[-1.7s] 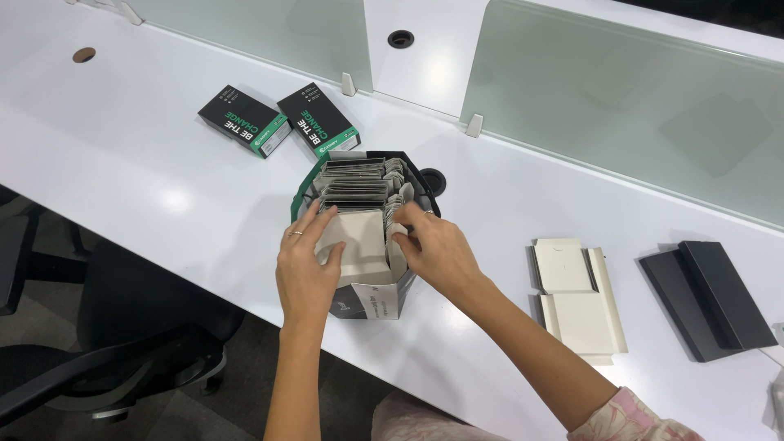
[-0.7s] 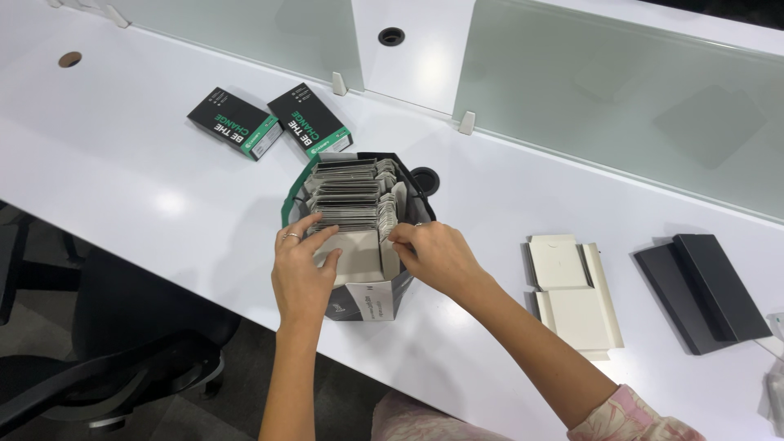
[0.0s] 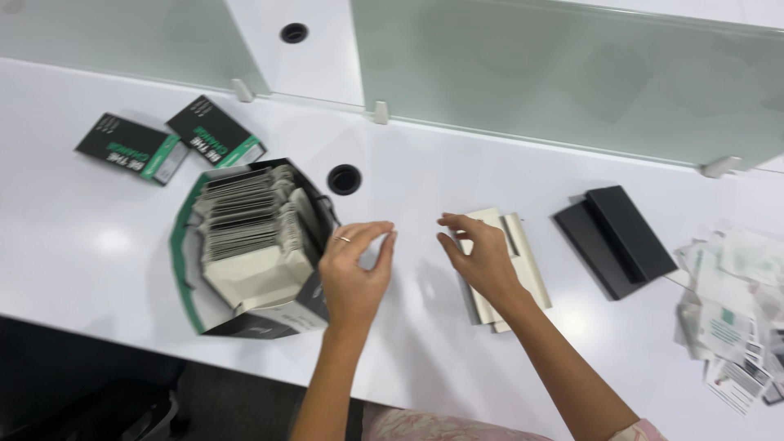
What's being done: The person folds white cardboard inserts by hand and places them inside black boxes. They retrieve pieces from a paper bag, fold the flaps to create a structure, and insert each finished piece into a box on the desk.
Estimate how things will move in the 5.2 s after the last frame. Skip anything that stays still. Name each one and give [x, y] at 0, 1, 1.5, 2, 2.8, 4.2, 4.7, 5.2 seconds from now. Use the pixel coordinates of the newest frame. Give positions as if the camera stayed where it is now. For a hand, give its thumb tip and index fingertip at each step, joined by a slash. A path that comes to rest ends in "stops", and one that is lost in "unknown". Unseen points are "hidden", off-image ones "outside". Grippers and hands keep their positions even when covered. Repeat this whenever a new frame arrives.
white cardboard insert: [514, 267] [482, 265] [482, 264] [488, 255] [391, 182] [261, 261] [265, 274] [275, 280]
left hand: [390, 236]/[387, 227] [456, 276]/[443, 269] [449, 277]/[441, 271] [455, 270]/[448, 265] [341, 216]/[330, 207] [233, 293]/[195, 264] [251, 291]/[215, 243] [251, 283]/[233, 257]
right hand: [440, 237]/[441, 220] [520, 280]/[525, 276] [523, 276]/[523, 277] [532, 265]/[535, 267] [447, 212]/[451, 210] [309, 260]/[310, 241] [305, 257]/[303, 231] [318, 259]/[306, 251]

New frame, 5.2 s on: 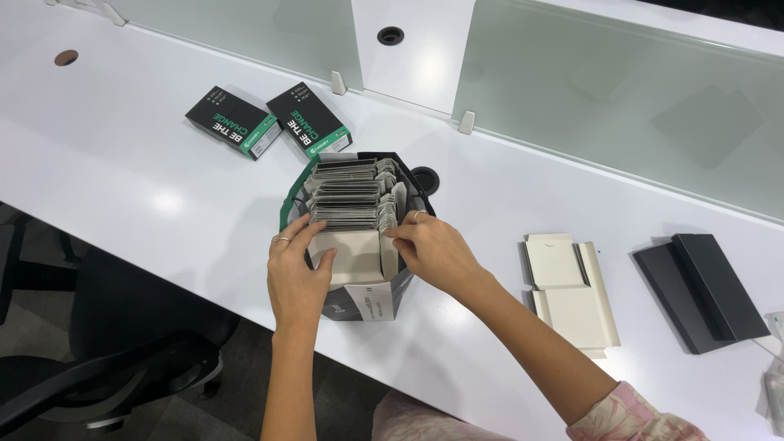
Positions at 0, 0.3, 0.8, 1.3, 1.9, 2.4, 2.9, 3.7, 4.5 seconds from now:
white cardboard insert: [352, 255] [354, 254] [317, 241] stops
white cardboard insert: [568, 294] [568, 294] [568, 294] [568, 294] [543, 284] [542, 283] [547, 283] [541, 213] [349, 197]
left hand: [332, 253]/[321, 225] [338, 252]/[326, 223] [398, 219]/[388, 201] [502, 267]/[495, 251] [505, 294]/[495, 282] [501, 296]/[493, 282] [500, 293]/[498, 278] [489, 232]/[483, 211] [298, 225]/[282, 212]
right hand: [398, 241]/[387, 233] [406, 248]/[387, 237] [453, 233]/[447, 224] [568, 255]/[567, 246] [573, 295]/[580, 286] [572, 299]/[576, 294] [580, 298]/[582, 295] [575, 233]/[577, 223] [413, 220]/[412, 205]

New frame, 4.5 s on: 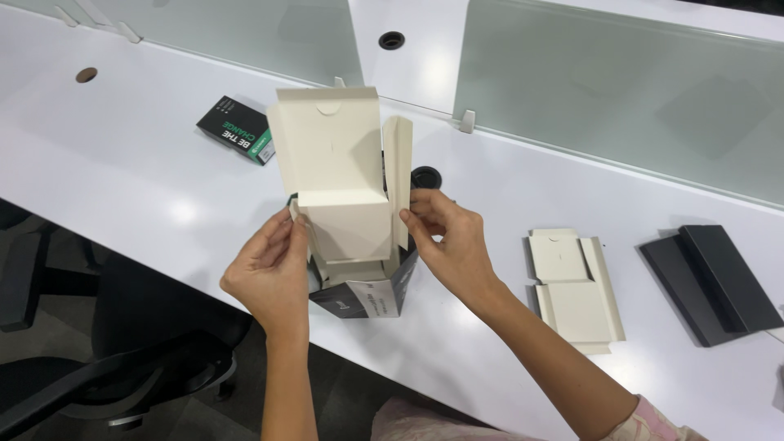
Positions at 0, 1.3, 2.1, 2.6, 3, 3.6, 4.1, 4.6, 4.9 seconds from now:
white cardboard insert: [342, 190] [343, 225] [358, 248] [359, 248] [361, 253] [365, 253] [351, 244] [353, 237] [350, 230]
left hand: [298, 220]/[283, 208] [353, 263]/[309, 180] [347, 253]/[348, 210] [354, 251]/[346, 215] [354, 249]/[351, 228] [367, 259]/[361, 253] [364, 290]/[374, 278] [366, 294]/[376, 268] [352, 258]/[369, 262]
right hand: [405, 214]/[405, 200] [401, 259]/[407, 251] [393, 248]/[399, 227] [389, 237]/[400, 237] [394, 245]/[393, 245] stops

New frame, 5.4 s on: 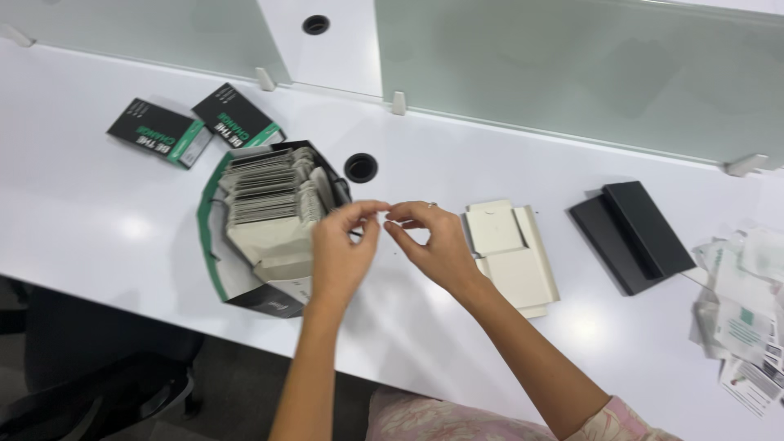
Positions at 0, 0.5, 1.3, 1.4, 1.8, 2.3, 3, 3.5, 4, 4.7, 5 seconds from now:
white cardboard insert: [510, 258] [510, 258] [500, 252] [500, 254] [500, 254] [499, 256] [488, 216] [375, 156] [254, 201] [277, 259] [281, 258]
left hand: [374, 219]/[385, 207] [456, 254]/[444, 228] [464, 275]/[455, 271] [463, 274]/[454, 271] [462, 275]/[453, 271] [460, 277]/[453, 273] [448, 239]/[443, 236] [333, 205]/[322, 196] [212, 231]/[201, 232] [244, 254]/[220, 231] [262, 253]/[247, 232]
right hand: [390, 227]/[393, 214] [499, 240]/[506, 228] [528, 277]/[532, 274] [528, 277]/[533, 274] [533, 276]/[535, 274] [536, 274]/[536, 274] [523, 236]/[527, 234] [436, 192]/[440, 185] [331, 227]/[332, 218] [326, 242]/[320, 225] [328, 242]/[322, 229]

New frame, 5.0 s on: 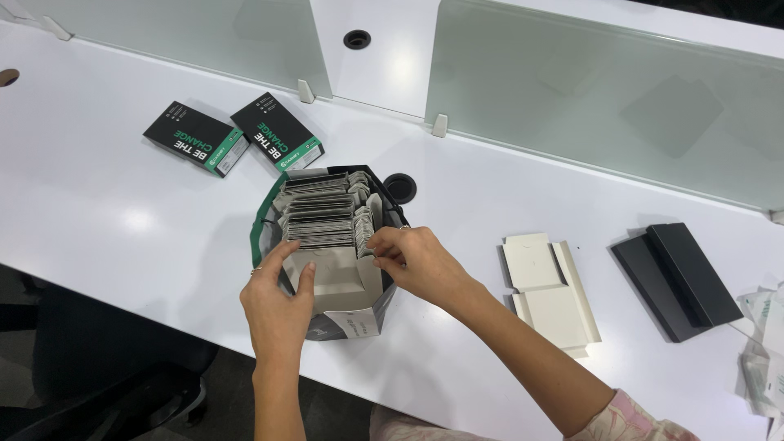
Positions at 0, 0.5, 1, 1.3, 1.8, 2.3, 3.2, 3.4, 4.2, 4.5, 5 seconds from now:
white cardboard insert: [332, 276] [314, 255] [314, 255] [314, 255] [314, 255] [314, 255] [314, 255] [314, 255] [314, 255] [314, 255] hidden
white cardboard insert: [549, 294] [549, 294] [549, 294] [549, 294] [538, 281] [538, 283] [535, 274] [534, 258] [365, 186] [307, 222] [321, 256]
left hand: [311, 268]/[296, 245] [405, 248]/[401, 232] [485, 277]/[483, 264] [498, 288]/[493, 276] [496, 303]/[481, 294] [492, 304]/[483, 301] [488, 299]/[483, 297] [485, 285]/[480, 285] [305, 237]/[295, 228] [264, 262]/[253, 256] [277, 275]/[245, 229]
right hand: [379, 261]/[372, 246] [431, 238]/[426, 225] [541, 259]/[540, 251] [564, 280]/[564, 269] [559, 308]/[562, 304] [561, 306]/[563, 302] [566, 295]/[569, 295] [563, 281]/[567, 275] [437, 232]/[435, 216] [384, 252]/[382, 244] [376, 266]/[375, 246]

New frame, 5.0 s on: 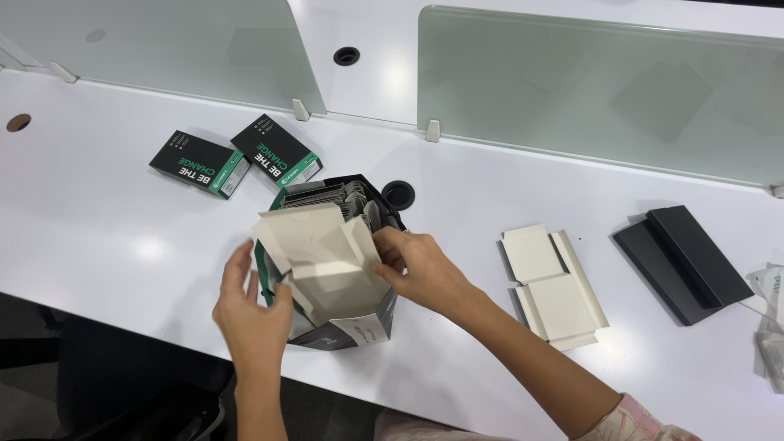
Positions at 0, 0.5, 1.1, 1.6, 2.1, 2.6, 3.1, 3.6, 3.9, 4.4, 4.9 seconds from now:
white cardboard insert: [321, 260] [343, 285] [348, 285] [350, 283] [346, 287] [315, 267] stops
white cardboard insert: [552, 285] [552, 285] [552, 285] [552, 285] [552, 285] [552, 285] [535, 278] [537, 279] [539, 280] [556, 264] [520, 232]
left hand: [282, 282]/[250, 240] [336, 233]/[317, 202] [342, 224]/[327, 197] [346, 223]/[324, 196] [342, 217]/[314, 190] [475, 257]/[471, 237] [497, 297]/[481, 293] [492, 300]/[486, 294] [492, 302]/[489, 297] [505, 283]/[502, 281] [460, 260]/[454, 253]
right hand: [374, 267]/[373, 247] [375, 271]/[369, 256] [379, 266]/[375, 263] [387, 263]/[378, 259] [438, 250]/[434, 243] [533, 276]/[535, 265] [562, 299]/[569, 292] [562, 302]/[565, 296] [570, 303]/[568, 296] [580, 286]/[581, 277] [546, 248]/[542, 232]

